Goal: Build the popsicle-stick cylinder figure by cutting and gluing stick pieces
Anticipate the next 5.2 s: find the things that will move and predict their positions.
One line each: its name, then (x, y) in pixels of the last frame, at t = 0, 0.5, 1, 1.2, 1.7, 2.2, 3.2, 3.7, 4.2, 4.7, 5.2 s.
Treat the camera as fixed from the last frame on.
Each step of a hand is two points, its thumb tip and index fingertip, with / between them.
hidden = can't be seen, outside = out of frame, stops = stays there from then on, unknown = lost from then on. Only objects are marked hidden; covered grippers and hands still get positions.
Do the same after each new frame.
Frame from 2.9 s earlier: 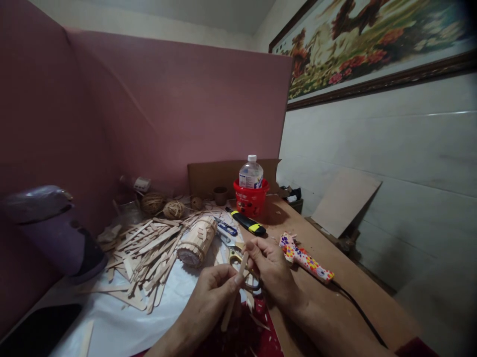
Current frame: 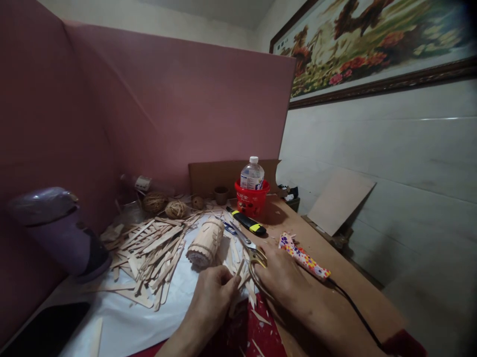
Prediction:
popsicle-stick cylinder figure: (205, 245) (207, 241) (204, 236) (203, 235) (204, 233) (207, 235) (221, 239) (222, 240) stops
gold-handled scissors: (252, 251) (248, 263) hidden hidden hidden (265, 265) stops
left hand: (239, 274)/(236, 292) (216, 248)/(199, 227) unknown
right hand: (260, 261)/(252, 252) (250, 260)/(251, 261) (235, 263)/(235, 265) (235, 264)/(236, 269) (233, 267)/(236, 270) (229, 245)/(229, 244) (231, 237)/(235, 244) (231, 242)/(235, 245) (232, 245)/(235, 247) stops

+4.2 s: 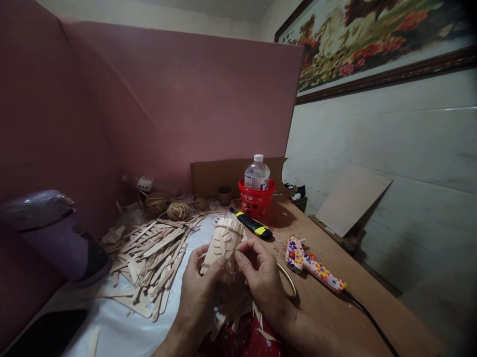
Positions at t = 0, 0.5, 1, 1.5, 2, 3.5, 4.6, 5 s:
popsicle-stick cylinder figure: (223, 249) (224, 249) (226, 249) (226, 249) (217, 244) (204, 241) (204, 248) (204, 248)
small cut stick piece: (235, 253) (233, 254) (233, 253) (234, 253) (243, 236) (239, 247) hidden hidden
left hand: (223, 255)/(215, 247) (226, 256)/(217, 246) (221, 257)/(218, 245) (221, 256)/(218, 245) (210, 248)/(211, 244) (210, 246)/(196, 239) (230, 271)/(228, 283) (237, 266)/(234, 283)
right hand: (235, 252)/(238, 254) (233, 250)/(237, 257) (233, 251)/(238, 257) (233, 250)/(238, 259) (242, 243)/(244, 253) (240, 251)/(239, 255) (238, 243)/(235, 252) (234, 246)/(234, 268)

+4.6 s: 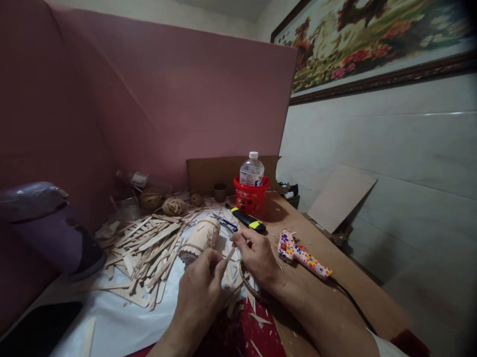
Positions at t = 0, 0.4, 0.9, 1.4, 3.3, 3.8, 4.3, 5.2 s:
wooden popsicle stick: (227, 260) (227, 259) (227, 265) (229, 273) (218, 176) (220, 177) (217, 173) (234, 240)
left hand: (226, 261)/(223, 272) (232, 255)/(229, 272) (233, 255)/(229, 272) (238, 255)/(232, 270) (216, 175)/(215, 171) (224, 178)/(221, 176) (221, 171)/(219, 171) (237, 251)/(237, 259)
right hand: (233, 235)/(230, 244) (229, 237)/(229, 258) (227, 239)/(236, 252) (233, 233)/(237, 249) unknown

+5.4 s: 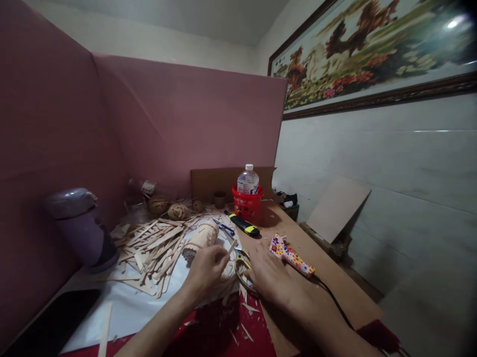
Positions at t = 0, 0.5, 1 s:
gold-handled scissors: (241, 261) (261, 254) (253, 287)
wooden popsicle stick: (230, 249) (219, 248) (217, 252)
left hand: (232, 254)/(230, 261) (221, 251)/(218, 258) (218, 252)/(215, 268)
right hand: (248, 268)/(247, 257) (246, 260)/(246, 254) (245, 281)/(231, 285)

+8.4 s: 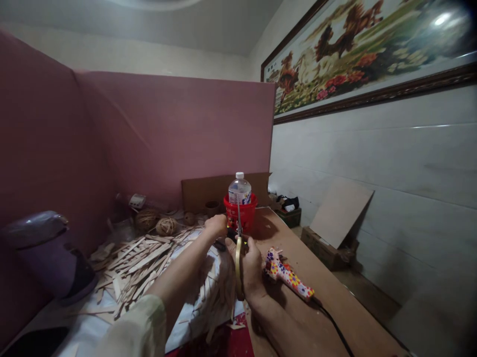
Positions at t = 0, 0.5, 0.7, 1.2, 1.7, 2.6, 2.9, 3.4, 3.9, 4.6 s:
popsicle-stick cylinder figure: hidden (184, 268) (184, 268) (184, 268) (184, 268) (184, 268) (184, 268) (189, 258) (197, 264) (199, 266)
gold-handled scissors: (239, 248) (233, 253) (231, 256) (229, 257) (236, 250) hidden hidden (247, 281) stops
small cut stick piece: hidden (208, 228) (206, 233) (209, 251) (160, 231) (215, 252) (213, 256) (215, 258) (209, 266) (207, 269)

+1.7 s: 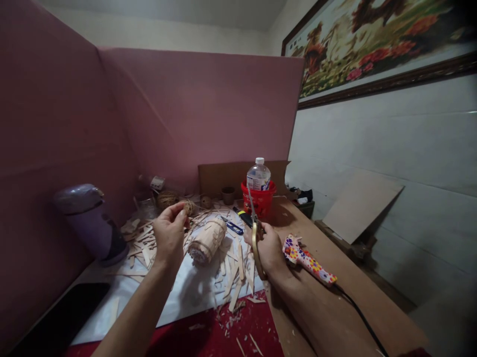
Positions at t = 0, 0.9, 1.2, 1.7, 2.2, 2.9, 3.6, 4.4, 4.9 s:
popsicle-stick cylinder figure: (207, 241) (207, 241) (207, 241) (211, 235) (220, 240) stops
gold-handled scissors: (255, 232) hidden hidden (271, 259) stops
small cut stick piece: (185, 207) (238, 231) (236, 234) (236, 237) (231, 244) (230, 246) (228, 249) (232, 245) (227, 250)
left hand: (190, 208)/(187, 205) (238, 236)/(237, 237) (230, 229)/(231, 221) (220, 251)/(218, 226) (234, 257)/(213, 229) (232, 248)/(216, 229) (230, 252)/(212, 226) (227, 249)/(217, 229) (227, 250)/(215, 228)
right hand: (248, 234)/(253, 225) (244, 221)/(234, 239) (238, 229)/(238, 240) (236, 236)/(236, 245) (236, 241)/(233, 247) (235, 244)/(232, 250) (230, 246)/(232, 252) (233, 242)/(236, 247) (228, 248)/(232, 251)

